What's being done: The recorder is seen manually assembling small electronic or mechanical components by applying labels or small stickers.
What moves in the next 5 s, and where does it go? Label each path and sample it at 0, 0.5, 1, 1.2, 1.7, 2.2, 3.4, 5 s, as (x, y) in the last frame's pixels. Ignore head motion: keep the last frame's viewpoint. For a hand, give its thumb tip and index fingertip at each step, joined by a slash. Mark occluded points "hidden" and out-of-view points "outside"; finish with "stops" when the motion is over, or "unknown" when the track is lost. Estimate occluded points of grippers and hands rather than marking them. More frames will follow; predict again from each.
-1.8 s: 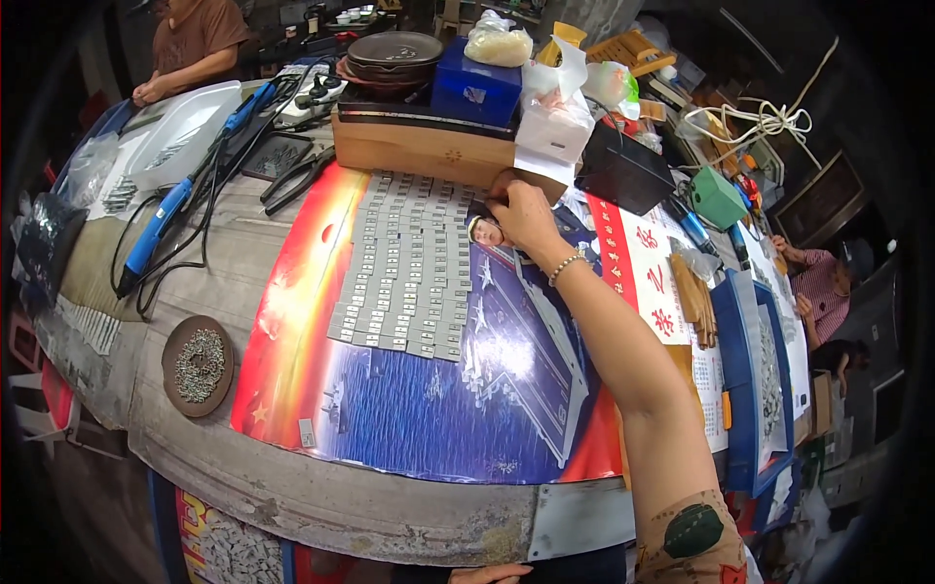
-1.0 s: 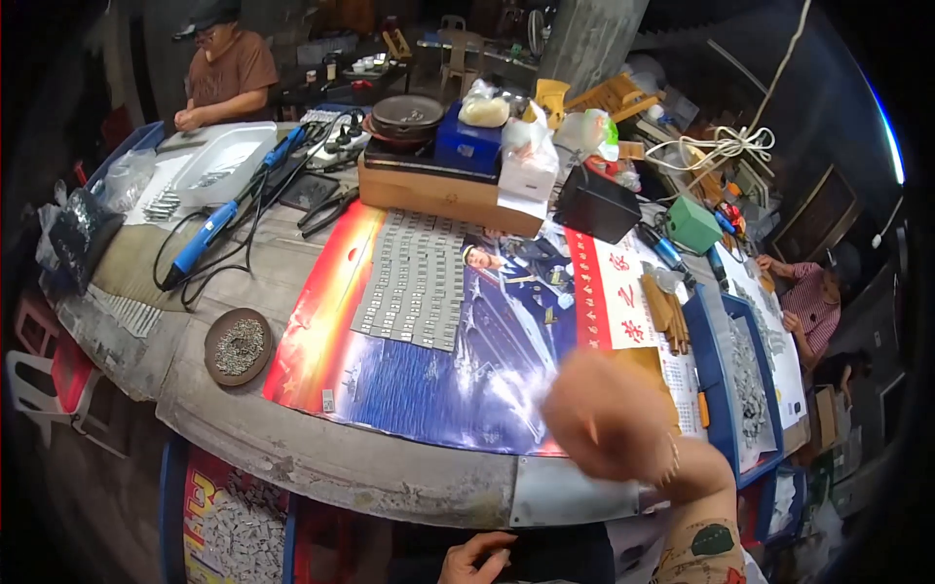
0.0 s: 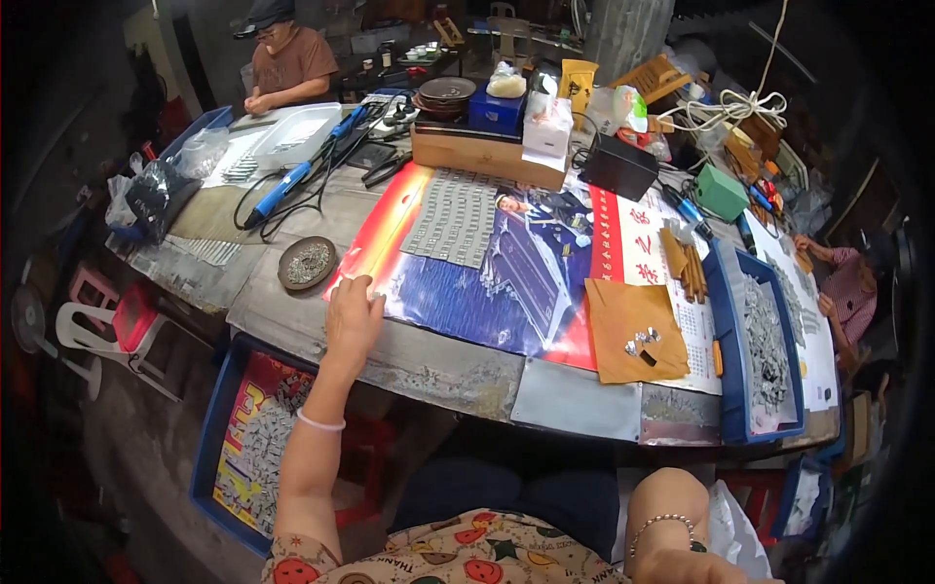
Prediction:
small gray rectangular plastic housing: (378, 300) (383, 298) (538, 424) (545, 443) (540, 465) (540, 468) (538, 488) (554, 486)
left hand: (379, 297)/(372, 282) (381, 301)/(371, 297) (527, 424)/(537, 412) (539, 442)/(545, 439) (531, 463)/(536, 456) (529, 464)/(535, 455) (532, 483)/(543, 477) (552, 476)/(561, 477)

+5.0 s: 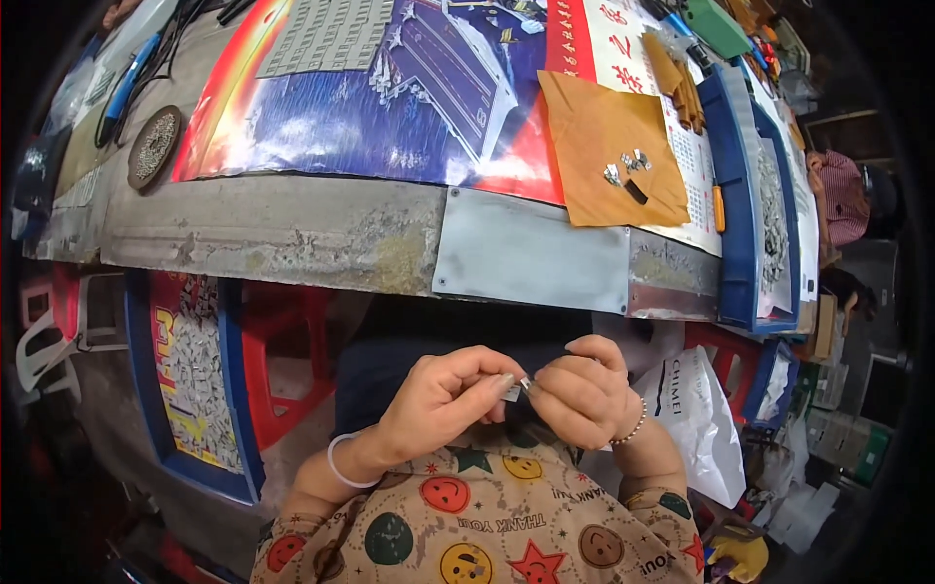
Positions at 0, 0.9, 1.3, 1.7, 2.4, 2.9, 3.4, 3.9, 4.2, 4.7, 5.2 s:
small gray rectangular plastic housing: (511, 391) (502, 387) (504, 390) (501, 387) (488, 388) (495, 387) (492, 386) (494, 391) (492, 395) (495, 84) hidden
left hand: (506, 381)/(520, 378) (498, 383)/(500, 378) (492, 384)/(500, 358) (487, 386)/(500, 348) (481, 384)/(491, 359) (481, 382)/(489, 348) (475, 379)/(483, 345) (479, 383)/(489, 350) (479, 384)/(489, 351) (461, 355)/(471, 326) (484, 358)/(489, 342)
right hand: (544, 399)/(539, 392) (518, 387)/(518, 381) (529, 386)/(529, 385) (517, 394)/(522, 390) (505, 373)/(502, 366) (503, 384)/(498, 375) (516, 385)/(512, 366) (505, 404)/(501, 379) (500, 406)/(500, 384) (495, 97)/(503, 82) outside

